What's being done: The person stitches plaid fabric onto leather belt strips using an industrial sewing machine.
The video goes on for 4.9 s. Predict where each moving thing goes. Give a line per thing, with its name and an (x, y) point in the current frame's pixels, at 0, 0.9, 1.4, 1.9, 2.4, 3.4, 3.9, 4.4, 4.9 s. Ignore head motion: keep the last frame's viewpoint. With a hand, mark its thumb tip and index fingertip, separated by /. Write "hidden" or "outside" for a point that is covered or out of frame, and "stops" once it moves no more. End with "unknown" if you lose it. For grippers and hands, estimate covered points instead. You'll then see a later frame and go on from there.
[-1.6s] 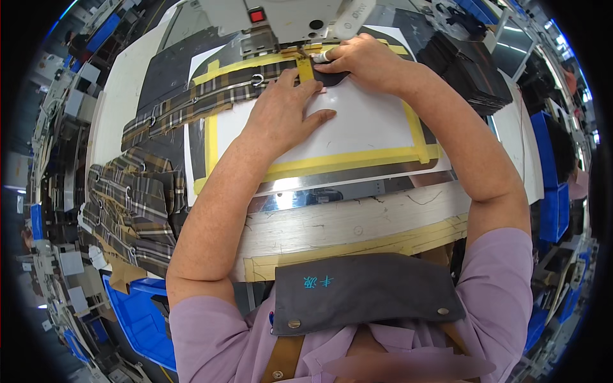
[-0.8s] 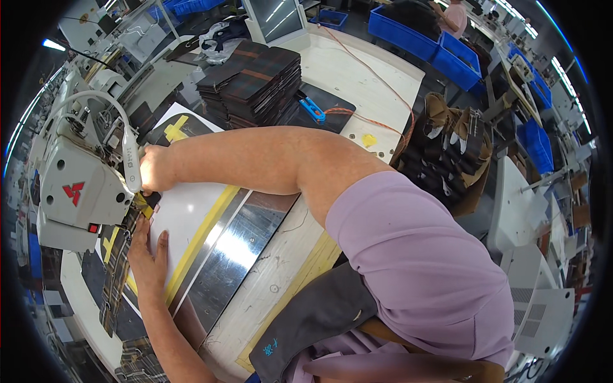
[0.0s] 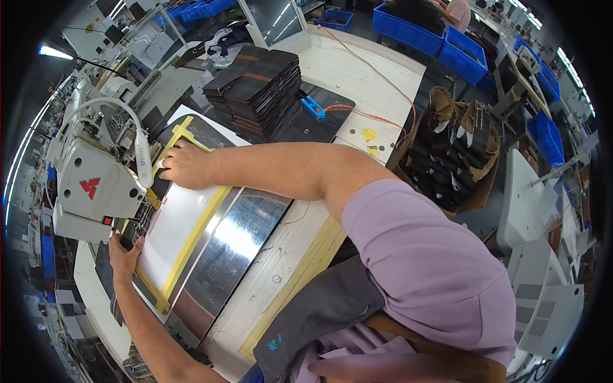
plaid zipper strip with leather end: (134, 230) (124, 317) (160, 288) (151, 279) (140, 272) stops
right hand: (173, 179)/(164, 180) (209, 306)/(168, 288) (192, 249)/(179, 237) (197, 212)/(190, 207) (190, 215)/(182, 209) (190, 213)/(181, 206) (191, 215)/(179, 207) (189, 213)/(178, 205) (188, 207)/(180, 201)

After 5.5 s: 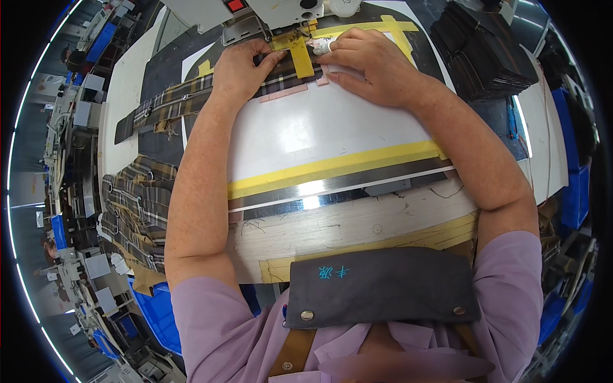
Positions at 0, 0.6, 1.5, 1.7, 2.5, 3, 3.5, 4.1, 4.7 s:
plaid zipper strip with leather end: (204, 92) (203, 92) (212, 94) (203, 92) (232, 98) (285, 101) (267, 82) (280, 74) (278, 72)
left hand: (282, 56)/(263, 56) (283, 55)/(264, 57) (164, 135)/(151, 114) (142, 112)/(135, 119) (186, 111)/(218, 98) (274, 120)/(287, 99) (333, 109)/(341, 100) (335, 109)/(322, 80) (341, 107)/(326, 76)
right hand: (334, 75)/(325, 61) (333, 75)/(326, 62) (338, 66)/(324, 54) (339, 64)/(327, 52) (325, 57)/(306, 45) (415, 29)/(396, 11) (355, 80)/(331, 54) (348, 68)/(325, 53) (351, 65)/(331, 52)

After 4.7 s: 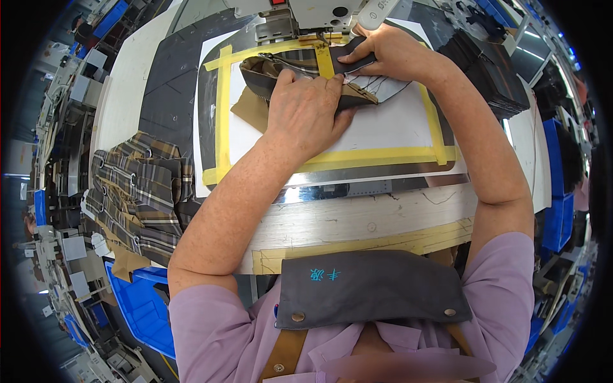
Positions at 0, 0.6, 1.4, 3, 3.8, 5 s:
plaid zipper strip with leather end: (292, 71) (301, 61) (314, 37) (517, 264) hidden hidden
plaid zipper strip with tan lining: hidden (142, 174) (155, 158) (242, 136) (284, 128) (234, 84)
left hand: (347, 111)/(338, 81) (356, 102)/(353, 96) (123, 160)/(117, 154) (228, 108)/(225, 103) (284, 109)/(275, 109) (262, 65)/(256, 59)
right hand: (360, 75)/(343, 60) (373, 63)/(355, 45) (361, 39)/(353, 27) (566, 248)/(577, 216) (541, 216)/(549, 215) (339, 89)/(332, 75)

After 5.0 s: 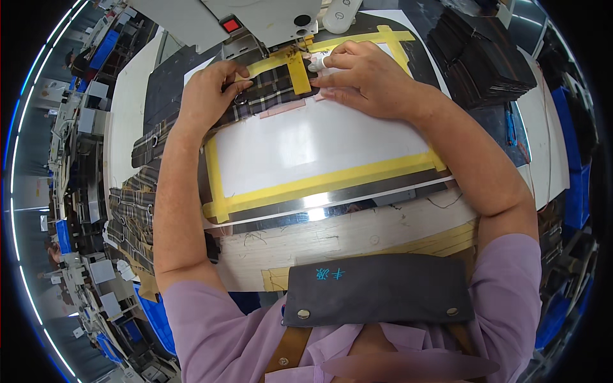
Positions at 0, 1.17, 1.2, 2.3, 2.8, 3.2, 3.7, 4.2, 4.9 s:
plaid zipper strip with tan lining: (225, 107) (211, 111) (211, 111) (205, 117) (211, 106) (222, 97) (225, 100) (208, 114) (207, 115)
dark leather panel: hidden hidden hidden hidden hidden (493, 51) (493, 51) (485, 53) (348, 113)
left hand: (248, 84)/(241, 78) (278, 93)/(285, 75) (278, 93)/(285, 75) (273, 99)/(276, 77) (165, 143)/(168, 118) (141, 148)/(145, 130) (187, 117)/(190, 88) (240, 123)/(249, 100) (319, 92)/(317, 93)
right hand: (327, 98)/(319, 84) (330, 94)/(328, 80) (330, 94)/(328, 80) (335, 91)/(329, 78) (340, 77)/(334, 64) (360, 76)/(358, 66) (487, 57)/(496, 54) (497, 58)/(500, 49) (360, 125)/(334, 105)

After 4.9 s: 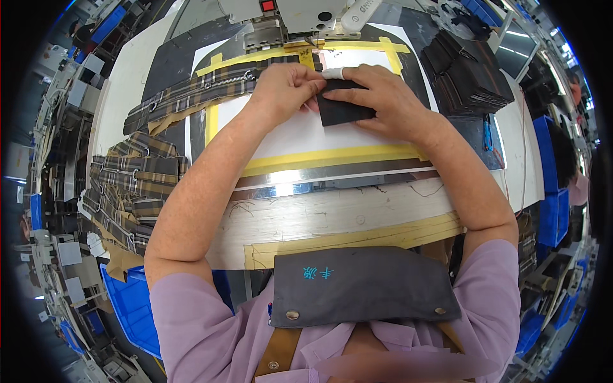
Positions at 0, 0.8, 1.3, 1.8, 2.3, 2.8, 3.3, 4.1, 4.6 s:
plaid zipper strip with tan lining: (216, 86) (214, 86) (213, 87) (213, 86) (214, 86) (213, 84) (207, 77) (230, 72) (244, 69)
dark leather panel: (347, 102) (339, 65) (337, 67) (336, 66) (338, 63) (338, 58) (333, 52) (348, 56) (360, 59)
left hand: (322, 84)/(319, 85) (309, 91)/(298, 74) (311, 96)/(316, 76) (313, 97)/(318, 77) (318, 100)/(319, 80) (320, 97)/(319, 78) (314, 94)/(296, 60) (231, 41)/(223, 30) (240, 79)/(226, 62)
right hand: (354, 117)/(335, 95) (348, 77)/(322, 63) (344, 74)/(324, 66) (346, 73)/(325, 63) (346, 66)/(330, 62) (346, 59)/(328, 57) (339, 49)/(326, 44) (309, 35)/(305, 34) (359, 105)/(351, 76)

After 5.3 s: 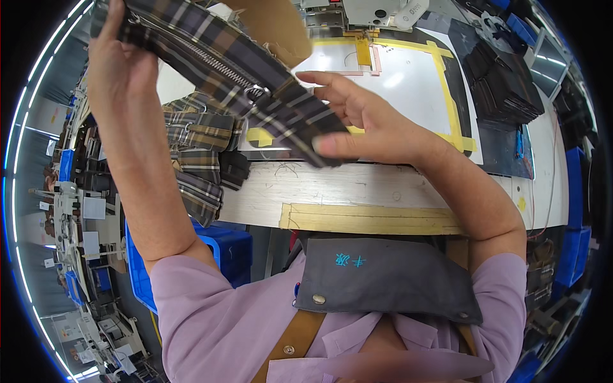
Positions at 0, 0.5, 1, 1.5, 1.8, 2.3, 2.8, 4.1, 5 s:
plaid zipper strip with tan lining: (216, 69) (256, 102) (268, 73) (267, 62) (268, 61) (266, 61) (267, 59) (270, 69) (275, 66)
dark leather panel: (262, 78) (154, 129) (164, 106) (174, 89) (175, 88) (176, 88) (177, 87) hidden hidden
left hand: (114, 9)/(121, 3) (328, 73)/(318, 59) (341, 57)/(325, 57) (336, 51)/(322, 50) (337, 51)/(323, 50) (336, 51)/(321, 49) (337, 51)/(322, 49) (199, 99)/(192, 83) (195, 70)/(197, 64)
right hand: (320, 146)/(305, 84) (351, 93)/(345, 87) (386, 81)/(379, 66) (378, 81)/(377, 66) (378, 82)/(377, 66) (379, 81)/(377, 65) (378, 81)/(381, 66) (390, 74)/(385, 59) (385, 160)/(376, 148)

